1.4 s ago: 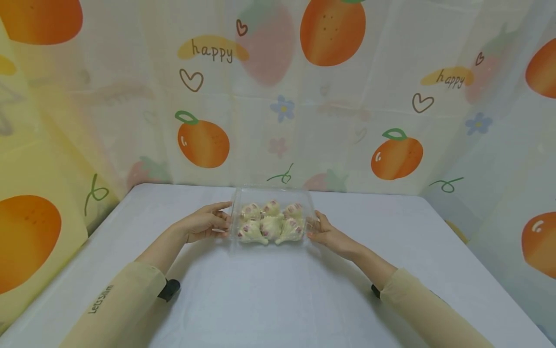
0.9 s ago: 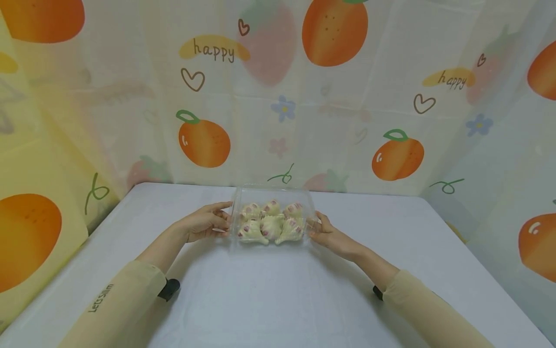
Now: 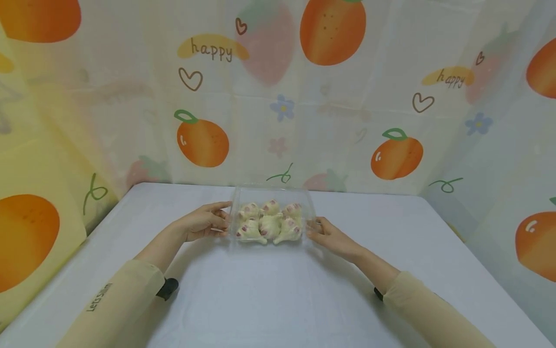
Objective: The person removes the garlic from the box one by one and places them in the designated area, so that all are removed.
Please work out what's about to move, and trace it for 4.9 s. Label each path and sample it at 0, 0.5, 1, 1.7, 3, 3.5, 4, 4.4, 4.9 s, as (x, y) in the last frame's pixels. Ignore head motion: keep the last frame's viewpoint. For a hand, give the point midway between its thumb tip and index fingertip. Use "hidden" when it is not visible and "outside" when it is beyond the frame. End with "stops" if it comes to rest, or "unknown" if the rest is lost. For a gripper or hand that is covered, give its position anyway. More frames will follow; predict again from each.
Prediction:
right hand: (304, 224) (302, 227) (303, 226) (303, 227) (305, 222) (310, 199) (290, 201) (282, 212) (278, 220)

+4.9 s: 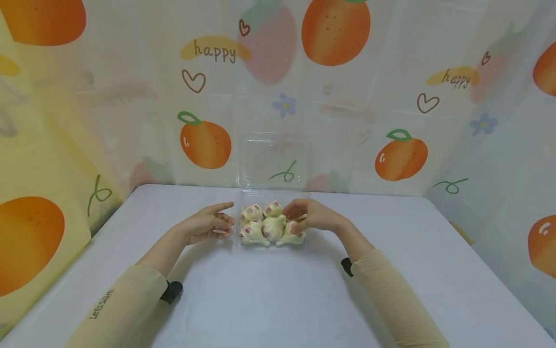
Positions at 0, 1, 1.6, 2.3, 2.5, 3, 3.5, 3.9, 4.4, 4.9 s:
white garlic bulb with purple streaks: (294, 234) (292, 233) (298, 223) (307, 208) (312, 203) (325, 192) (342, 186) (351, 189) (350, 197) (347, 205)
right hand: (282, 222) (285, 230) (290, 221) (300, 205) (304, 201) (319, 190) (338, 185) (347, 187) (348, 194) (344, 201)

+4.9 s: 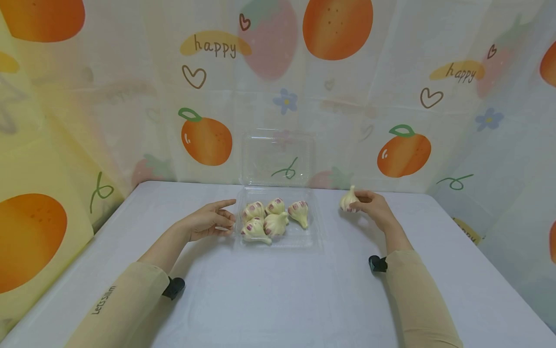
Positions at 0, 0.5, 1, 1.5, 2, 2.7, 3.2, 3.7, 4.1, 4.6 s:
white garlic bulb with purple streaks: (349, 202) (340, 209) stops
right hand: (346, 198) (346, 203) (353, 190) (347, 176) (317, 178) (278, 205) (271, 214) (274, 219) (274, 220) (274, 215)

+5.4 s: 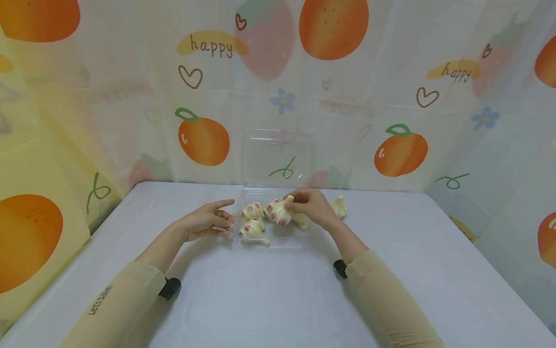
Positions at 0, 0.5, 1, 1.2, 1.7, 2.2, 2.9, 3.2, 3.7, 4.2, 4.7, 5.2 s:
white garlic bulb with purple streaks: (281, 213) (295, 203) (321, 189) (331, 184) (351, 184) (363, 192) (363, 206) stops
right hand: (279, 203) (293, 193) (321, 180) (330, 176) (351, 175) (365, 182) (361, 195) (361, 196) (361, 197) (364, 191) (364, 175) (327, 172)

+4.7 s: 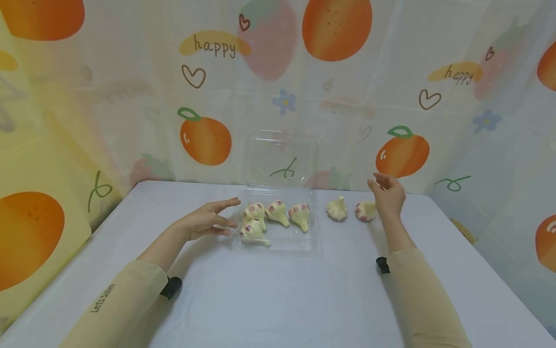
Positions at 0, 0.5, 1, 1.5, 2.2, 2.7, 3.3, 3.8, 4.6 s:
white garlic bulb with purple streaks: (253, 231) (253, 231) (253, 231) (253, 231) (253, 230) (252, 230) (252, 230) (254, 226) (268, 201)
right hand: (365, 177) (328, 173) (283, 190) (258, 206) (247, 221) (247, 226) (248, 227) (249, 224) (263, 198)

